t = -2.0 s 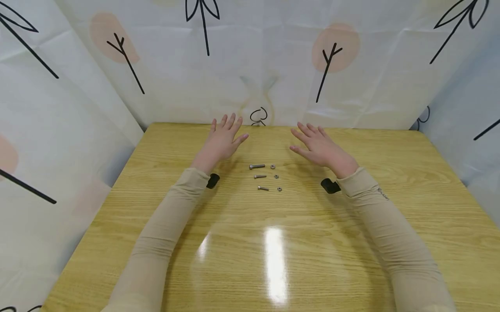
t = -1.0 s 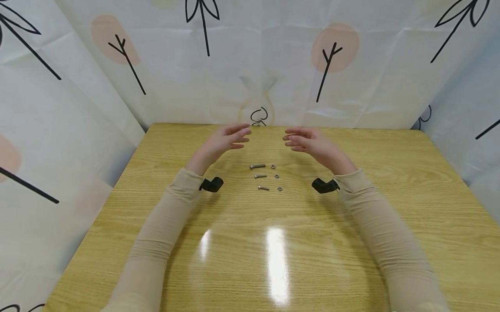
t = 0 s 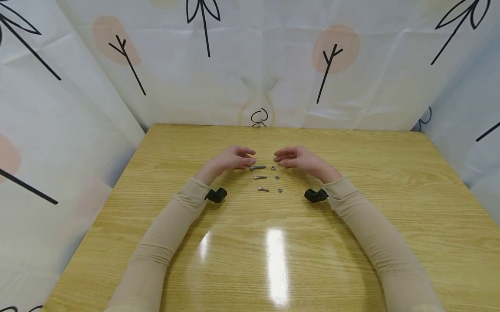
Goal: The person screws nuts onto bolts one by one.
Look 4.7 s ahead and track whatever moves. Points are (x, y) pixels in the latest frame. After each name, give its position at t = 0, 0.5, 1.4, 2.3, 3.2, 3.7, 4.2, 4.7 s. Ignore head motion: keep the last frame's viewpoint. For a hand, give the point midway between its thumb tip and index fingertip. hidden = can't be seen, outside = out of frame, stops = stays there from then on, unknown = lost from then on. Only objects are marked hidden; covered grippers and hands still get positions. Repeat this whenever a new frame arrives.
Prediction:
large silver bolt: (258, 167) (258, 167) (258, 167) (258, 166) (261, 156) (269, 142) (276, 140) (276, 142)
large silver hex nut: (273, 168) (273, 168) (273, 167) (273, 167) (278, 153) (285, 142) stops
left hand: (255, 157) (254, 165) (253, 169) (254, 168) (255, 156) (262, 144) (268, 142) (270, 142)
right hand: (277, 159) (272, 164) (271, 169) (272, 169) (277, 153) (284, 140) stops

